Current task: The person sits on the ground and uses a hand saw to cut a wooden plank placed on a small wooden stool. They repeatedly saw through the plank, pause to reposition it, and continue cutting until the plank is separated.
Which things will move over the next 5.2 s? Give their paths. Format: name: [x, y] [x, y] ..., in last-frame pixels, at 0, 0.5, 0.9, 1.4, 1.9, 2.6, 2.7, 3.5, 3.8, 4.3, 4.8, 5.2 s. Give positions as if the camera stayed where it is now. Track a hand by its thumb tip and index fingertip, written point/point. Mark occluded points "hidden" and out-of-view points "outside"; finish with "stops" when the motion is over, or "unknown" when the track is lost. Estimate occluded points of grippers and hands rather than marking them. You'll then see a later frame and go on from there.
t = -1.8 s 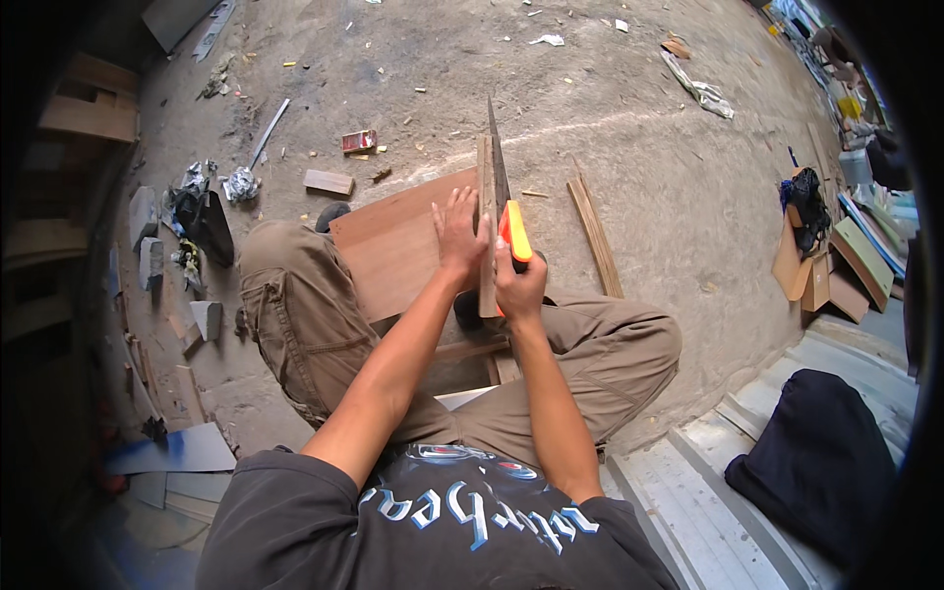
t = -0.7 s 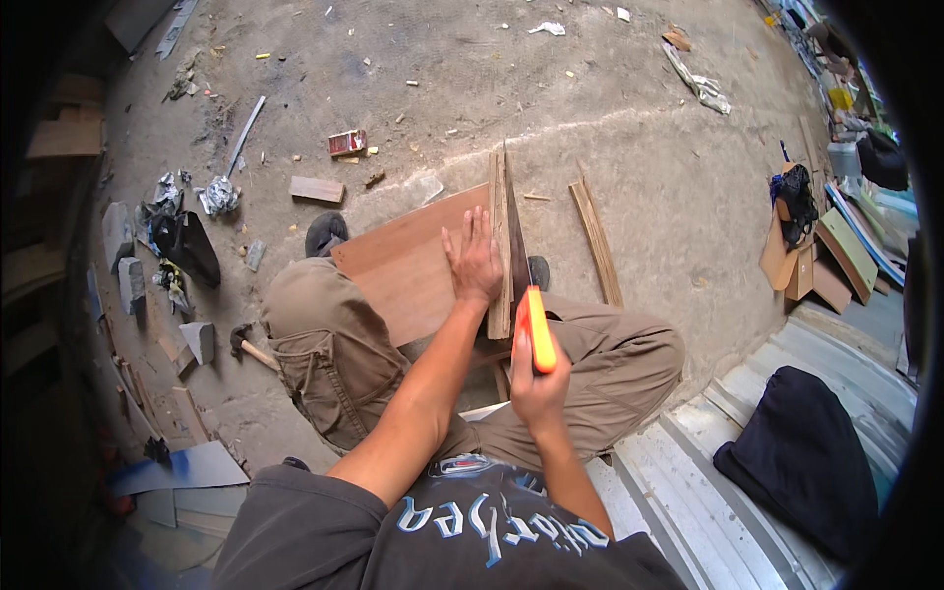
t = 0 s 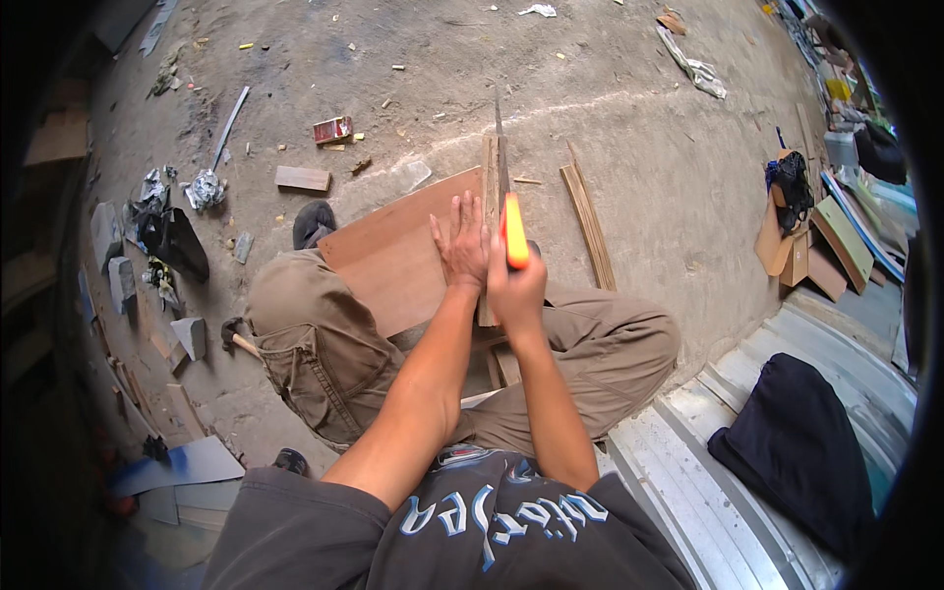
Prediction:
hand saw with orange and yellow handle: [506, 189] [503, 227] [508, 173] [505, 214] [513, 287] [506, 182] [507, 207] [514, 158] [512, 268] [509, 234] [516, 185] [513, 247]
right hand: [495, 244]/[495, 247] [492, 290]/[490, 287] [492, 237]/[492, 241] [498, 280]/[497, 282] [499, 338]/[499, 324] [499, 242]/[497, 248] [500, 269]/[497, 273] [502, 225]/[501, 231] [504, 320]/[502, 311] [500, 284]/[498, 284] [505, 241]/[503, 246] [506, 304]/[503, 306]

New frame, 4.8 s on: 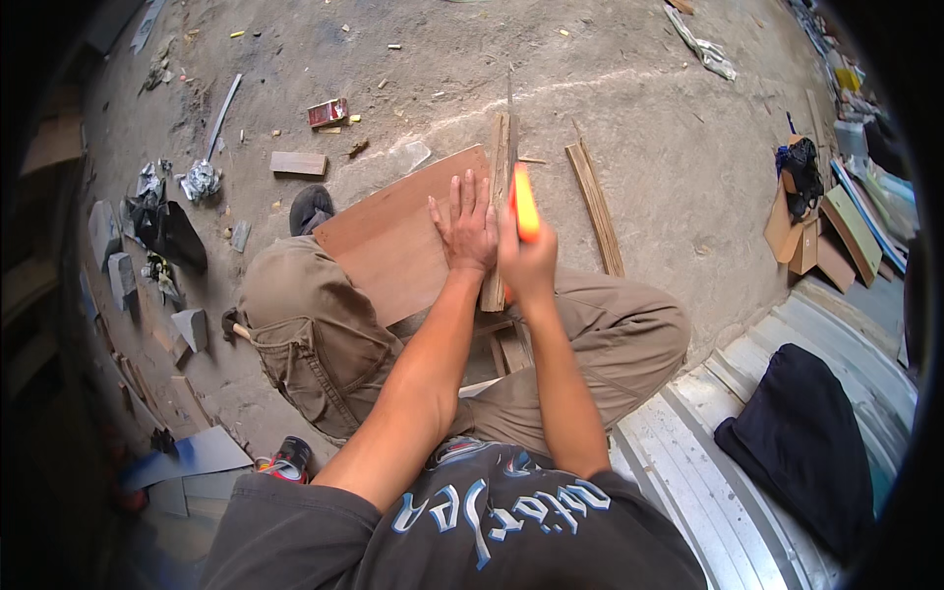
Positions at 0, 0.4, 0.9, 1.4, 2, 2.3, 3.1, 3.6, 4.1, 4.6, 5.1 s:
hand saw with orange and yellow handle: [516, 162] [513, 228] [485, 141] [485, 131] [503, 157] [509, 192] [523, 260] [509, 224] [535, 273] [529, 264] [525, 259]
narrow wooden plank: [497, 209] [494, 214] [471, 169] [473, 159] [486, 179] [492, 201] [494, 210] [489, 204] [507, 209] [498, 211] [498, 209]
left hand: [491, 208]/[484, 179] [489, 212]/[480, 182] [477, 191]/[456, 161] [502, 224]/[468, 183] [493, 223]/[471, 187] [482, 191]/[464, 166] [443, 107]/[447, 119] [442, 111]/[445, 123] [459, 103]/[461, 117] [452, 107]/[456, 122] [447, 107]/[453, 122]
right hand: [505, 221]/[504, 227] [507, 288]/[504, 290] [475, 186]/[479, 191] [470, 176]/[479, 184] [503, 204]/[505, 213] [515, 245]/[517, 241] [527, 313]/[529, 316] [513, 291]/[517, 294] [534, 338]/[536, 340] [534, 335]/[536, 335] [530, 316]/[536, 323]

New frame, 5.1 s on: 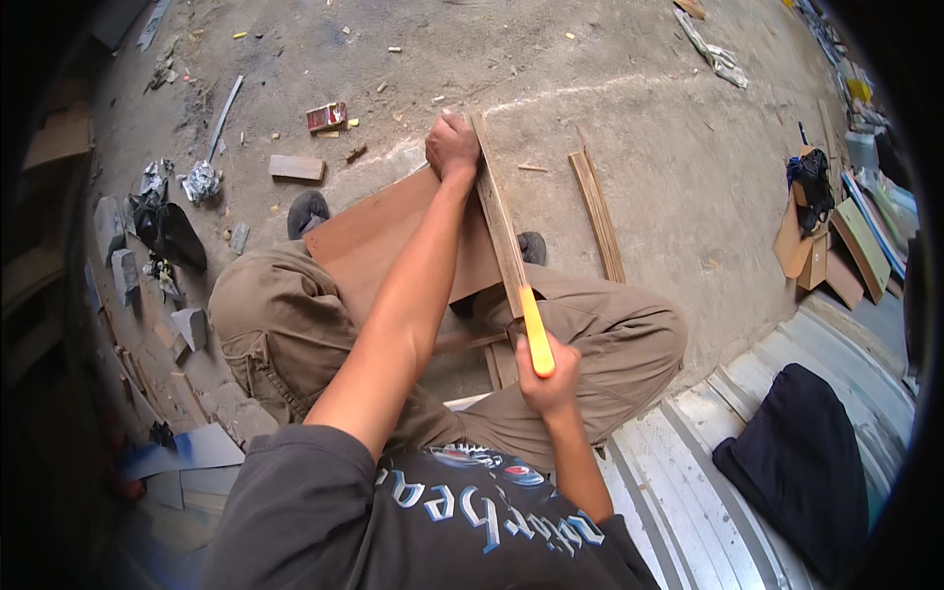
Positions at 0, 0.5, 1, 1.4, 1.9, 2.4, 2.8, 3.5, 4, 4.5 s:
hand saw with orange and yellow handle: [519, 273] [523, 289] [542, 264] [512, 219] [531, 256] [517, 195] [485, 185] [512, 241] [512, 232] [523, 227]
left hand: [449, 109]/[456, 125] [452, 111]/[457, 125] [456, 107]/[458, 121] [457, 111]/[462, 126] [464, 109]/[467, 123] [466, 106]/[468, 121] [442, 112]/[446, 125] [460, 147]/[458, 161] [470, 147]/[464, 160] [479, 148]/[471, 153]
right hand: [521, 333]/[527, 341] [523, 357]/[527, 360] [545, 334]/[547, 329] [518, 289]/[520, 292] [530, 316]/[533, 307] [524, 259]/[529, 271] [491, 238]/[497, 242] [514, 301]/[518, 296] [522, 306]/[524, 303] [530, 300]/[535, 301]

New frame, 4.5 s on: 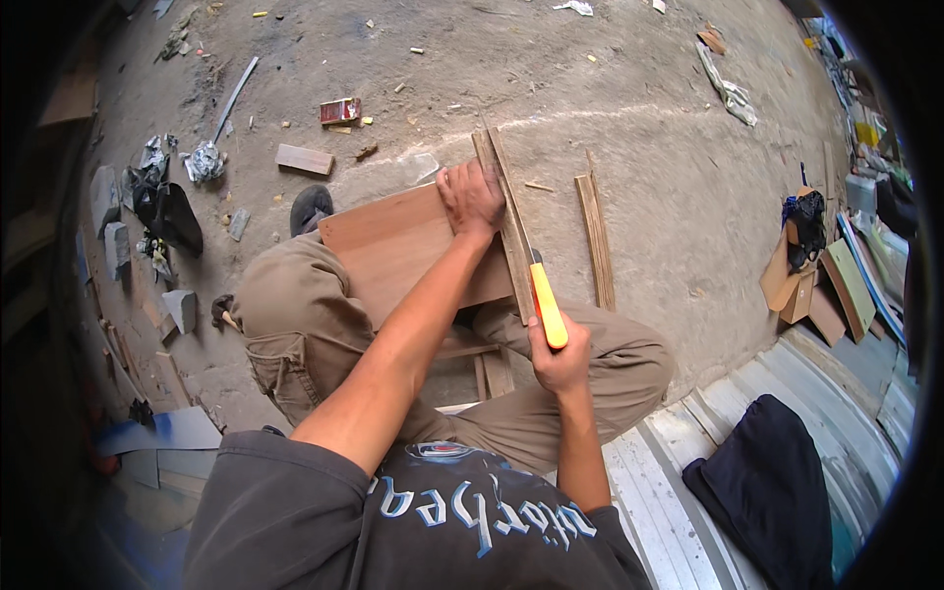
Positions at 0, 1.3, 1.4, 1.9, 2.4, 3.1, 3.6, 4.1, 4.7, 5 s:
hand saw with orange and yellow handle: [529, 254] [518, 191] [520, 224] [532, 204] [527, 192] [532, 233] [582, 244] [553, 245] [522, 252] [612, 244]
narrow wooden plank: [509, 229] [509, 225] [513, 225] [517, 221] [472, 248] [459, 329] [484, 348] [478, 343] [498, 303] [569, 271]
small wooden stool: [409, 246] [409, 246] [409, 246] [409, 246] [409, 246] [409, 246] [409, 246] [409, 246] [409, 246] [429, 235]
left hand: [491, 166]/[481, 169] [496, 171]/[486, 164] [499, 172]/[488, 162] [512, 176]/[494, 163] [479, 193]/[468, 172] [490, 284]/[487, 269] [500, 296]/[491, 246] [508, 298]/[506, 278] [494, 244]/[478, 207] [436, 285]/[449, 234]
right hand: [530, 323]/[534, 324] [520, 268]/[526, 276] [519, 290]/[522, 291] [538, 278]/[538, 284] [540, 259]/[527, 276] [514, 283]/[516, 260] [557, 285]/[550, 270] [545, 289]/[542, 272] [514, 294]/[518, 280] [583, 263]/[587, 260]

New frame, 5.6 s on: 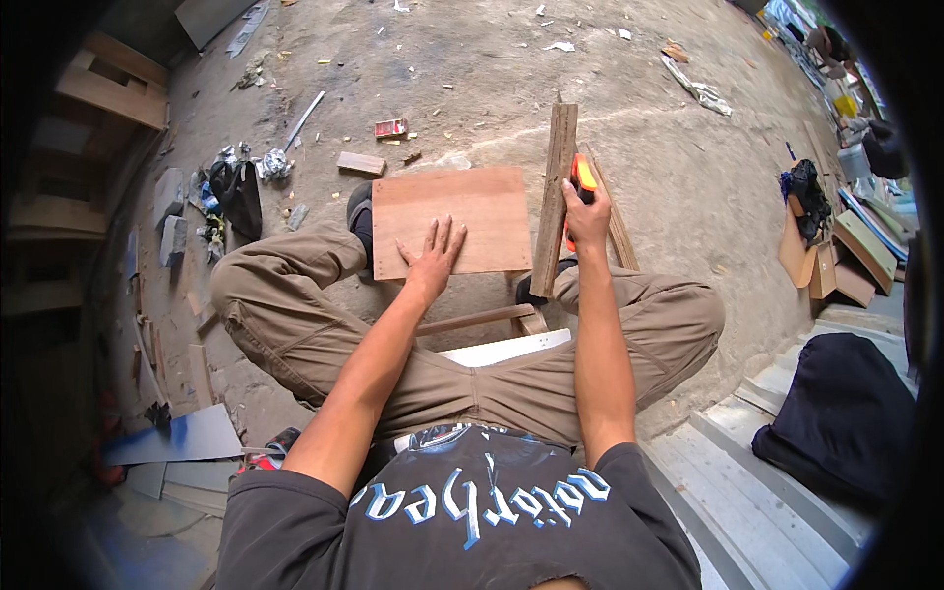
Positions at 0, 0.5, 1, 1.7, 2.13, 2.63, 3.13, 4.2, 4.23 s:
hand saw with orange and yellow handle: [578, 167] [575, 174] [561, 176] [555, 156] [553, 153] [550, 161] [552, 161] [586, 171] [583, 170]
narrow wooden plank: [555, 201] [548, 206] [538, 210] [539, 193] [539, 185] [539, 195] [540, 192] [563, 201] [561, 201]
small wooden stool: [450, 221] [453, 228] [450, 231] [447, 183] [446, 184] [443, 190] [445, 189] [453, 182] [451, 182]
left hand: [437, 265]/[462, 229] [467, 230]/[456, 212] [487, 271]/[493, 229] [472, 193]/[481, 169] [476, 246]/[468, 232] [523, 273]/[510, 268] [507, 260]/[495, 249] [385, 203]/[375, 179] [385, 203]/[375, 178]
right hand: [565, 180]/[570, 183] [559, 185]/[565, 191] [549, 188]/[558, 195] [546, 171]/[550, 172] [544, 167]/[545, 169] [544, 177]/[544, 181] [544, 172]/[544, 173] [570, 178]/[575, 179] [569, 178]/[574, 178]

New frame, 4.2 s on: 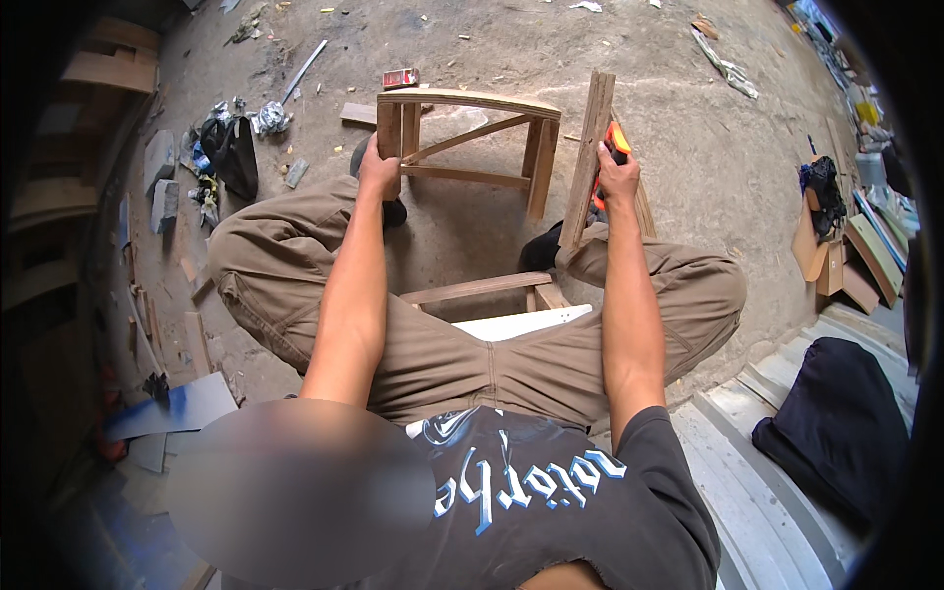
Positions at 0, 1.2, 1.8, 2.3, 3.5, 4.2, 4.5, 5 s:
hand saw with orange and yellow handle: [614, 137] [414, 90] [679, 183] [713, 223] stops
narrow wooden plank: [588, 167] [424, 142] [517, 152] [595, 186] [585, 97] [415, 134] [451, 151] [449, 166]
small wooden stool: [468, 137] [478, 109] stops
left hand: [394, 158]/[384, 130] [408, 129]/[406, 126] [480, 123]/[476, 125] [586, 166]/[577, 171] [514, 99]/[525, 113] [404, 146]/[404, 133] [411, 158]/[414, 134] [415, 137]/[418, 137]
right hand: [599, 144]/[603, 145] [477, 147]/[466, 122] [646, 199]/[663, 209] [651, 233]/[667, 227] [604, 126]/[590, 116] [444, 193]/[442, 156] [456, 195]/[464, 160] [442, 178]/[456, 153]

